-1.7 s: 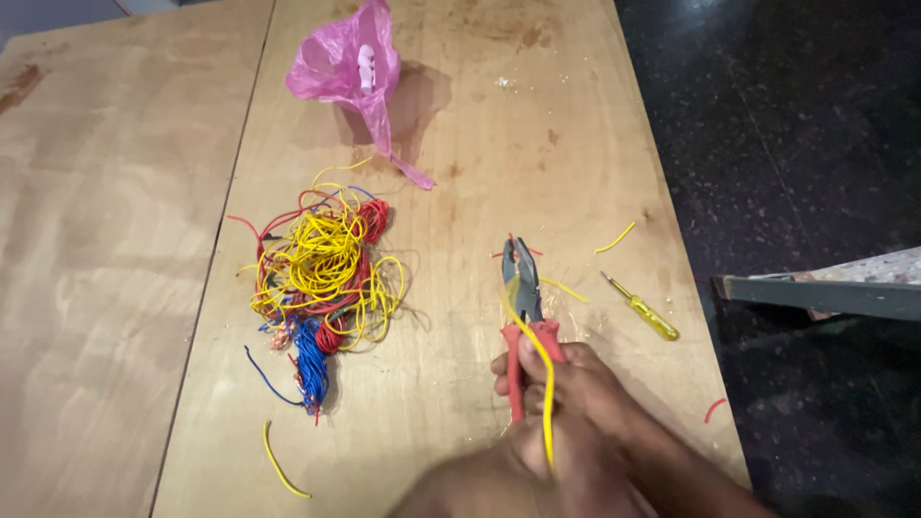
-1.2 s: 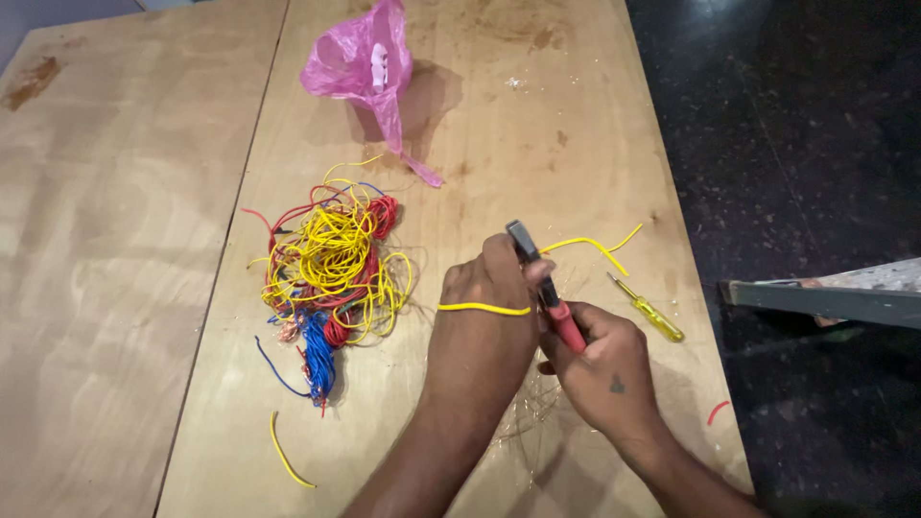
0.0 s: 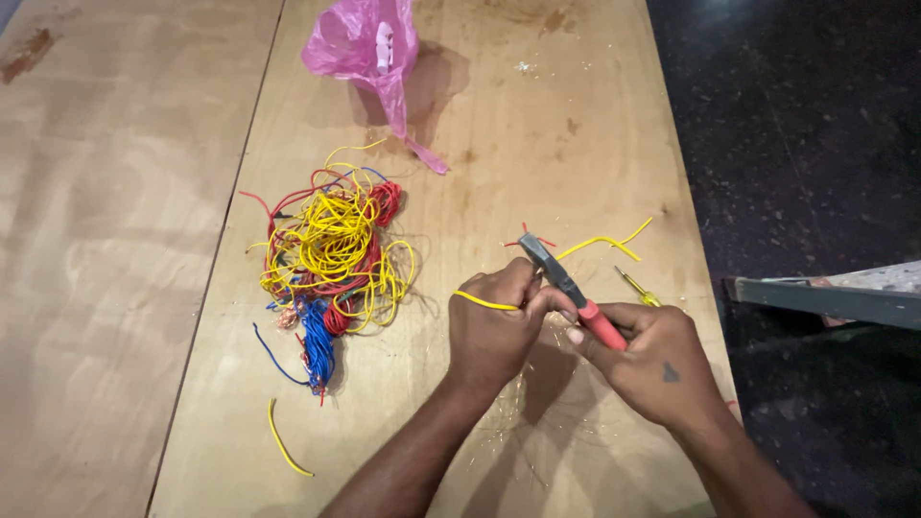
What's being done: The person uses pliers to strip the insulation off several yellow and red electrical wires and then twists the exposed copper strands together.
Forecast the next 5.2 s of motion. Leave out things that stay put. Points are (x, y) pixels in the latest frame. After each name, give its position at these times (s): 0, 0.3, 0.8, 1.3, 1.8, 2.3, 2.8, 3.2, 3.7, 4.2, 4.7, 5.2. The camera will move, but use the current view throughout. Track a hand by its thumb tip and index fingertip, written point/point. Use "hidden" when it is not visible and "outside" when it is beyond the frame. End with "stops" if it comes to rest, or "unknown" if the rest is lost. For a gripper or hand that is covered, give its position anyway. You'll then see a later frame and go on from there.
red-handled pliers: (583, 305) (581, 314) (598, 313) (582, 321) (587, 315) (582, 304) (589, 297) (579, 307) (574, 316) (626, 351) (642, 362) (622, 357)
yellow wire length: (521, 299) (524, 300) (533, 292) (518, 297) (522, 298) (521, 301) (517, 298) (513, 300) (519, 284) (544, 306) (549, 312) (540, 303)
left hand: (568, 288)/(531, 300) (560, 290)/(530, 306) (566, 295)/(537, 292) (554, 287)/(553, 308) (549, 283)/(561, 303) (583, 315)/(525, 286) (572, 283)/(530, 296) (560, 289)/(527, 295) (561, 299)/(534, 297) (594, 307)/(593, 324) (616, 345)/(549, 327) (582, 301)/(548, 310)
right hand: (572, 335)/(581, 328) (563, 348)/(564, 341) (574, 333)/(569, 343) (581, 339)/(580, 324) (573, 335)/(564, 331) (582, 323)/(579, 311) (580, 317)/(577, 303) (557, 335)/(557, 325) (553, 333)/(547, 345) (576, 346)/(581, 346) (606, 381)/(613, 359) (575, 349)/(597, 330)

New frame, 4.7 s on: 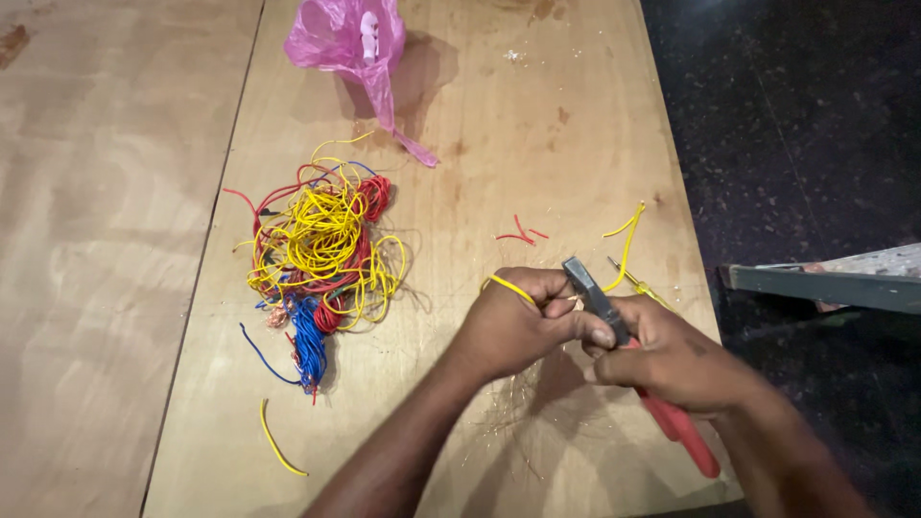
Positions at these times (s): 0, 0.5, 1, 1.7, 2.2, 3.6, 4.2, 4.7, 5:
red-handled pliers: (633, 353) (613, 348) (761, 339) (582, 306) (580, 309) (575, 316) (581, 316) (589, 305) (579, 305)
yellow wire length: (540, 304) (531, 295) (499, 300) (498, 264) (505, 269) (511, 295) stops
left hand: (607, 336)/(540, 319) (573, 292)/(539, 302) (556, 288)/(504, 319) (518, 243)/(532, 240) (527, 251)/(544, 258) (541, 298)/(521, 310) (558, 296)/(535, 299) (552, 284)/(560, 297) (556, 297)/(514, 309)
right hand: (598, 372)/(605, 350) (566, 341)/(588, 321) (800, 275)/(815, 279) (554, 309)/(539, 313) (547, 309)/(552, 331) (547, 336)/(553, 339) (557, 324)/(552, 342) (572, 315)/(570, 303) (561, 330)/(563, 326)

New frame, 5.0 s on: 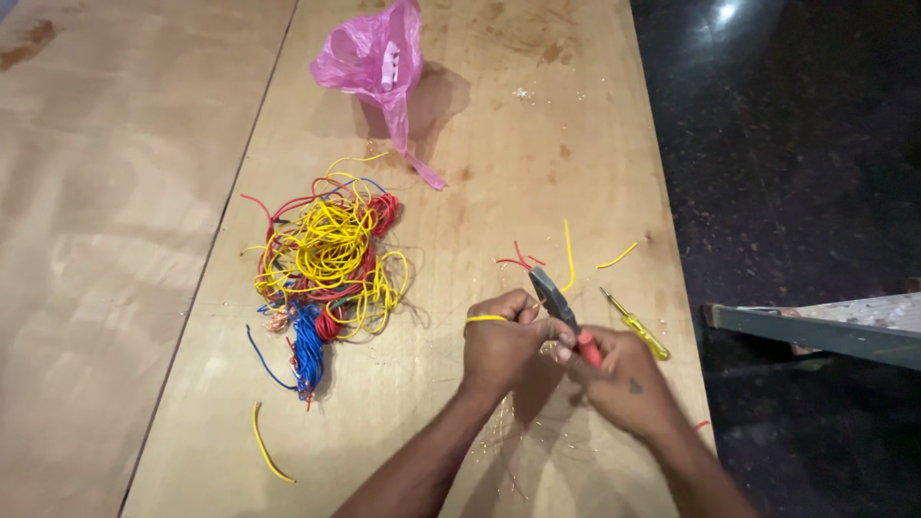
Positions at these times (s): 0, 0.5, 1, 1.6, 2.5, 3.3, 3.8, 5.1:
red-handled pliers: (578, 334) (570, 342) (570, 348) (586, 321) (567, 319) (571, 342) (578, 340) (621, 361)
yellow wire length: (514, 317) (512, 316) (511, 313) (514, 305) (507, 320) (509, 323) (514, 319) (539, 330)
left hand: (557, 325)/(517, 334) (540, 324)/(518, 331) (551, 327)/(517, 332) (541, 299)/(555, 308) (552, 311)/(515, 331) (545, 326)/(513, 337) (545, 319)/(522, 331) (596, 341)/(545, 344)
right hand: (560, 357)/(562, 354) (548, 353)/(544, 354) (544, 345)/(544, 347) (576, 333)/(582, 322) (559, 337)/(557, 337) (546, 352)/(546, 348) (554, 343)/(553, 342) (602, 395)/(574, 356)

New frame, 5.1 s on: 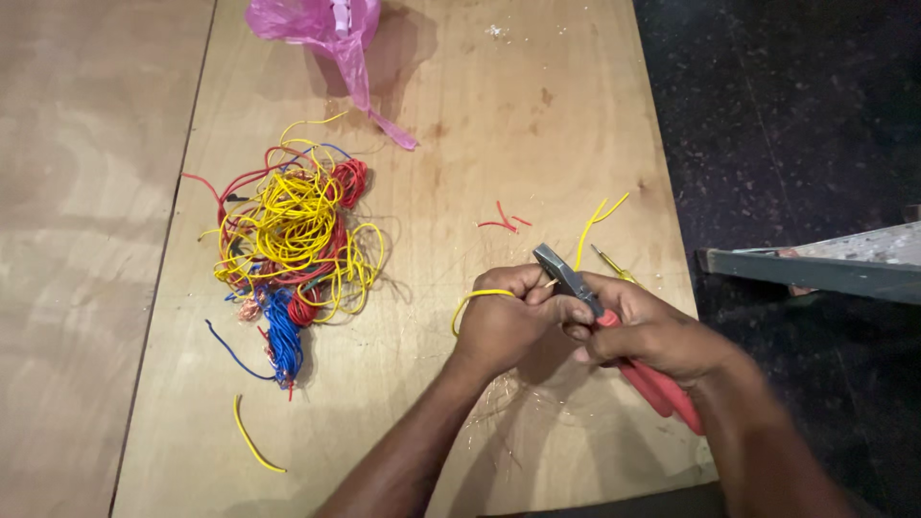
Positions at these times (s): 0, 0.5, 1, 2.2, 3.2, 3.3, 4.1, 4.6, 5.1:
red-handled pliers: (607, 322) (592, 334) (604, 332) (629, 308) (611, 304) (610, 298) (598, 285) (614, 323) (586, 360)
yellow wire length: (518, 295) (507, 302) (515, 296) (497, 284) (526, 296) (531, 300) (533, 302) (517, 323) (513, 309)
bent yellow insulation piece: hidden hidden hidden (624, 245) (650, 253) (649, 249) (637, 223) (655, 249) (675, 305)
left hand: (580, 302)/(526, 310) (559, 292)/(524, 314) (566, 296)/(520, 313) (522, 249)/(542, 265) (560, 282)/(581, 275) (568, 284)/(581, 280) (574, 289)/(575, 290) (583, 378)/(524, 335) (463, 265)/(510, 337)
right hand: (587, 359)/(557, 319) (555, 346)/(549, 303) (571, 339)/(569, 300) (601, 276)/(593, 274) (571, 297)/(569, 314) (573, 295)/(572, 307) (580, 298)/(593, 276) (589, 340)/(586, 336) (567, 355)/(572, 339)

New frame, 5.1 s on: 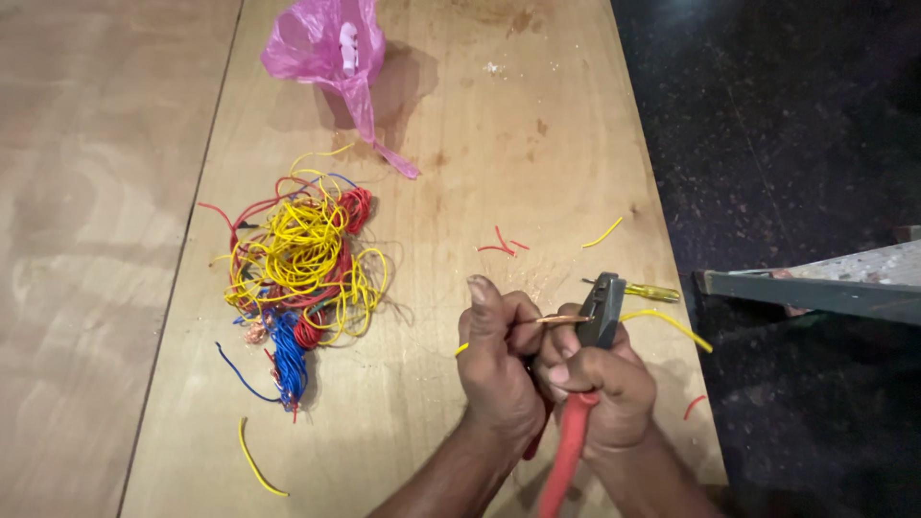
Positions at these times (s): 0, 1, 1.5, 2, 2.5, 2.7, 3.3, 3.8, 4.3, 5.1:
red-handled pliers: (586, 374) (589, 396) (601, 397) (599, 396) (718, 351) (643, 348) (655, 338) (589, 331) (710, 291) (685, 299)
yellow wire length: (515, 325) (515, 329) (511, 323) (511, 313) (410, 268) (457, 298) (462, 291) (526, 319) (611, 273) (563, 306)
bent yellow insulation piece: (668, 319) (693, 379) (713, 379) (708, 381) (718, 386) (722, 388) (732, 393) stops
left hand: (468, 284)/(513, 352) (440, 287)/(503, 353) (430, 282)/(499, 349) (428, 269)/(495, 343) (345, 235)/(391, 276) (422, 232)/(477, 278) (444, 243)/(462, 223) (558, 281)/(576, 236) (575, 302)/(597, 322) (442, 350)/(449, 376)
right hand: (568, 369)/(572, 354) (590, 373)/(594, 370) (601, 368)/(602, 370) (606, 365)/(608, 376) (763, 281)/(760, 294) (641, 318)/(621, 296) (648, 295)/(651, 305) (558, 310)/(556, 302) (711, 232)/(714, 245) (708, 243)/(693, 232)

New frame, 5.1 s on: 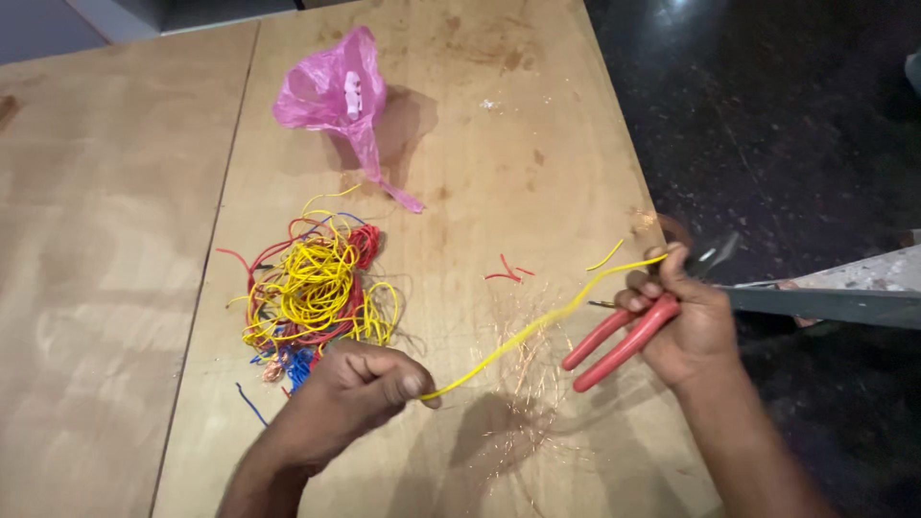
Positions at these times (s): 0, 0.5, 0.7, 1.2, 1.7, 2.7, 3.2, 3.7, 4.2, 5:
red-handled pliers: (659, 308) (619, 327) (622, 322) (606, 334) (614, 340) (555, 357) (615, 330) (535, 349) (520, 345) (512, 343)
yellow wire length: (540, 324) (540, 311) (552, 298) (482, 296) (450, 342) (385, 336) (374, 311) (445, 304) (458, 306) (471, 318)
left hand: (422, 377)/(431, 403) (386, 326)/(428, 327) (469, 338)/(459, 336) (382, 308)/(393, 280) (367, 291)/(387, 272) (344, 266)/(362, 250) (362, 266)/(381, 259) (437, 317)/(447, 319) (451, 320)/(458, 322) (456, 333)/(458, 329)
right hand: (675, 252)/(660, 242) (638, 271)/(632, 276) (642, 267)/(639, 266) (558, 320)/(564, 315) (560, 327)/(564, 326) (516, 377)/(516, 369) (610, 294)/(589, 300) (521, 376)/(512, 372) (518, 376)/(520, 363) (510, 380)/(499, 365)

